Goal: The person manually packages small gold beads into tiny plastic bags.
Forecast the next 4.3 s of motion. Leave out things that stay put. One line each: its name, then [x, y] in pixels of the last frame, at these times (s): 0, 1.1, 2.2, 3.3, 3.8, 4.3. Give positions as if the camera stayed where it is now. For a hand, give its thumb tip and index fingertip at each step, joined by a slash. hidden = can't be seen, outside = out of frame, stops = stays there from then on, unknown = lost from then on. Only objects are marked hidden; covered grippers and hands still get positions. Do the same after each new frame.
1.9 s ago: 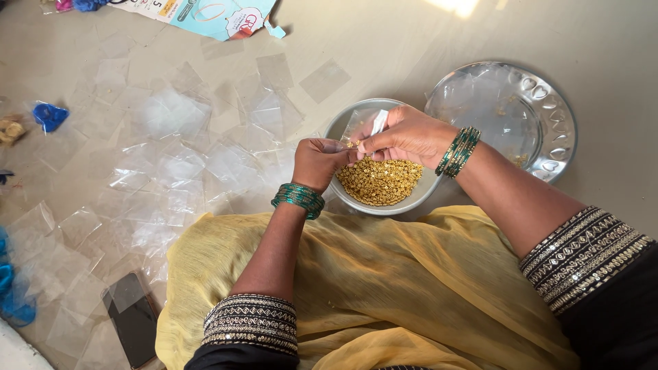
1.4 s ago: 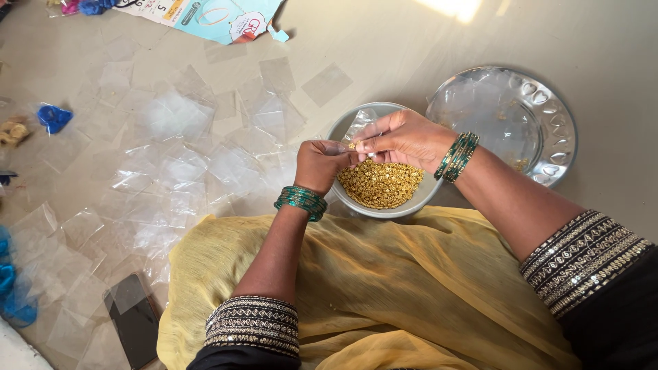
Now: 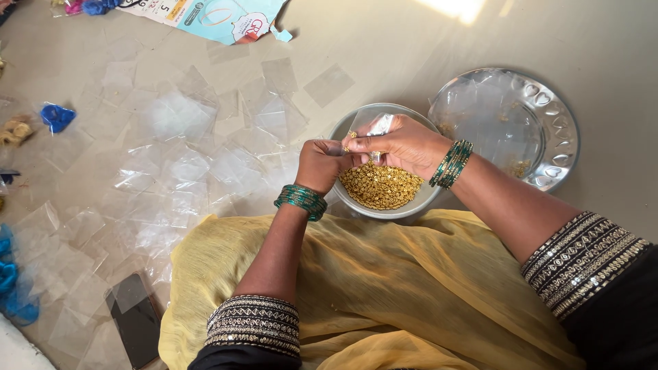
small clear plastic bag: [368, 134] [371, 137] [372, 109] [357, 117] [353, 116] [335, 106]
left hand: [363, 159]/[358, 160] [363, 159]/[358, 154] [342, 135]/[346, 127] [341, 130]/[335, 145] [341, 132]/[337, 137] [331, 126]/[330, 128]
right hand: [355, 143]/[346, 144] [372, 114]/[357, 124] [391, 95]/[374, 97] [374, 108]/[355, 108] [371, 110]/[355, 110] [380, 99]/[370, 113]

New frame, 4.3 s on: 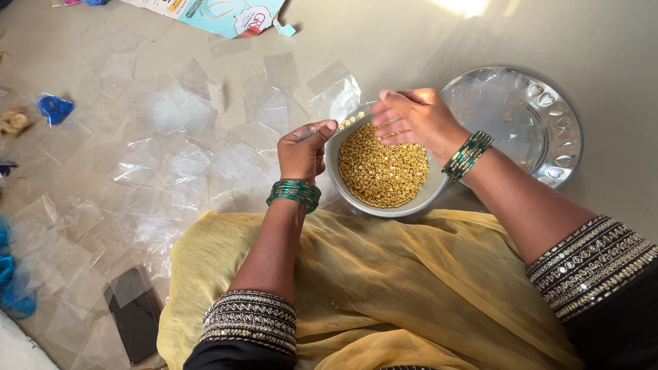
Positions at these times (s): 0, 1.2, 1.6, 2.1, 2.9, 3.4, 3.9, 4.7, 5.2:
small clear plastic bag: [338, 103] [354, 119] [358, 120] [356, 119] [524, 132] [504, 145] hidden hidden hidden
small clear plastic bag: hidden hidden hidden hidden hidden hidden [340, 149] [359, 133] [359, 133]
left hand: [334, 123]/[334, 126] [340, 133]/[343, 142] [344, 134]/[347, 141] [344, 132]/[347, 138] [323, 127]/[331, 134] [322, 132]/[332, 134] [324, 125]/[341, 115] [321, 123]/[325, 116] [357, 141]/[348, 141]
right hand: [384, 96]/[374, 111] [401, 121]/[395, 120] [390, 107]/[381, 103] [388, 129]/[381, 129] [538, 127]/[537, 126] [499, 125]/[496, 113] [350, 153]/[360, 161] [376, 124]/[368, 125] [376, 177]/[394, 177]

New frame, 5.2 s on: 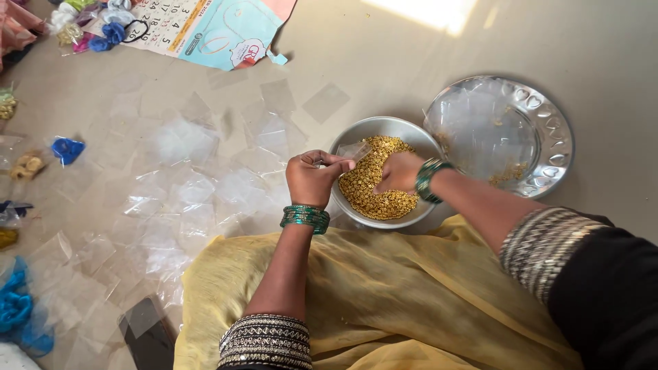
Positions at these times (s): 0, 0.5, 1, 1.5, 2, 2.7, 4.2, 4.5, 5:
small clear plastic bag: [353, 153] [352, 156] [354, 162] [355, 154] [354, 152] [468, 140] hidden hidden hidden
small clear plastic bag: hidden hidden hidden hidden hidden hidden [353, 152] [346, 158] [367, 162]
left hand: [352, 161]/[343, 162] [351, 167]/[341, 167] [353, 174]/[344, 172] [346, 159]/[346, 161] [345, 157]/[347, 161] [337, 153]/[339, 162] [345, 155]/[350, 155] [343, 157]/[338, 164] [361, 176]/[336, 148]
right hand: [374, 193]/[391, 191] [381, 161]/[378, 163] [367, 150]/[359, 146] [402, 168]/[393, 167] [395, 173]/[386, 172] [484, 134]/[478, 134] [359, 152]/[352, 169] [357, 170]/[350, 162] [376, 161]/[362, 145]

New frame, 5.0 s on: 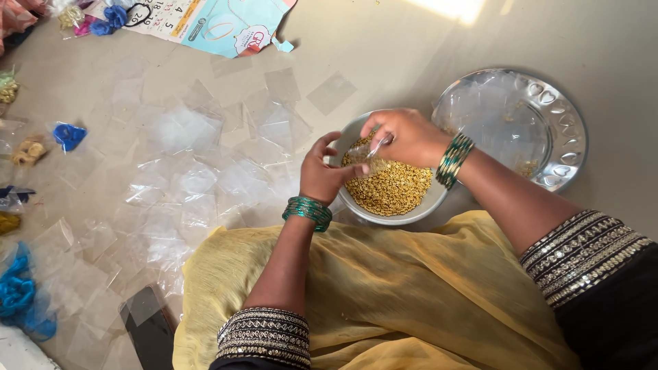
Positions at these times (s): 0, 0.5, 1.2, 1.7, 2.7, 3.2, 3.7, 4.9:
small clear plastic bag: [370, 153] [360, 161] [358, 160] [361, 161] [361, 158] [361, 159] [355, 143] [382, 145]
left hand: [364, 167]/[340, 139] [360, 166]/[349, 170] [356, 161]/[352, 164] [360, 164]/[354, 168] [360, 165]/[357, 163] [361, 164]/[357, 163] [348, 149]/[354, 149] [359, 172]/[367, 173]
right hand: [379, 153]/[366, 136] [380, 193]/[398, 191] [396, 144]/[389, 141] [371, 146]/[367, 141] [373, 149]/[364, 142] [374, 148]/[363, 141] [394, 130]/[384, 127] [397, 122]/[395, 122]

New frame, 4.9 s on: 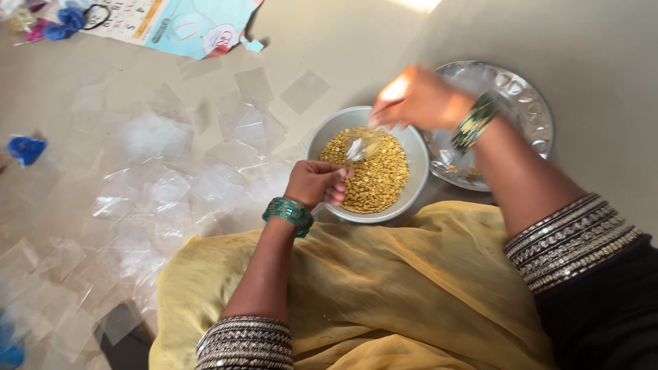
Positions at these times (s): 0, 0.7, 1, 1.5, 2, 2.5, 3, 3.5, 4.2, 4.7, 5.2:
small clear plastic bag: [363, 144] [461, 137] hidden hidden hidden hidden hidden hidden hidden hidden hidden
small clear plastic bag: hidden hidden hidden hidden hidden [344, 175] [399, 201] [377, 180] [383, 189] [375, 192] [362, 176]
left hand: [342, 172]/[350, 172] [319, 156]/[324, 158] [291, 139]/[296, 137] [276, 133]/[280, 130] [288, 127]/[293, 126] [324, 145]/[333, 161] [391, 181]/[406, 195] [376, 178]/[367, 184] [374, 185]/[376, 187] [379, 192]/[370, 190] [363, 182]/[356, 183]
right hand: [376, 120]/[375, 120] [456, 121]/[459, 117] [372, 140]/[369, 139] [286, 227]/[281, 207] [284, 221]/[285, 214] [339, 154]/[336, 139] [398, 173]/[397, 166] [405, 157]/[396, 156] [387, 182]/[379, 164] [373, 172]/[350, 143] [376, 154]/[369, 141]

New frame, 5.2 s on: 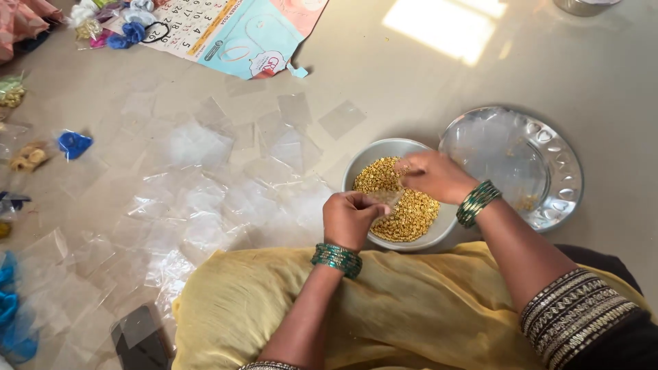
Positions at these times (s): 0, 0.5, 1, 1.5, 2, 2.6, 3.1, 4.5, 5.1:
small clear plastic bag: [385, 200] [378, 191] [371, 194] [377, 195] [377, 194] [375, 191] [375, 191] [377, 193] [373, 189]
left hand: [385, 207]/[378, 207] [380, 195]/[370, 200] [370, 198]/[366, 198] [373, 201]/[368, 201] [374, 200]/[368, 201] [367, 191]/[370, 193] [366, 190]/[369, 193] [373, 196]/[368, 197] [361, 186]/[365, 188]
right hand: [398, 180]/[391, 166] [404, 201]/[399, 201] [405, 174]/[397, 165] [387, 183]/[379, 177] [389, 184]/[380, 181] [418, 149]/[410, 143] [416, 147]/[408, 144] [394, 177]/[383, 173] [406, 178]/[398, 173]

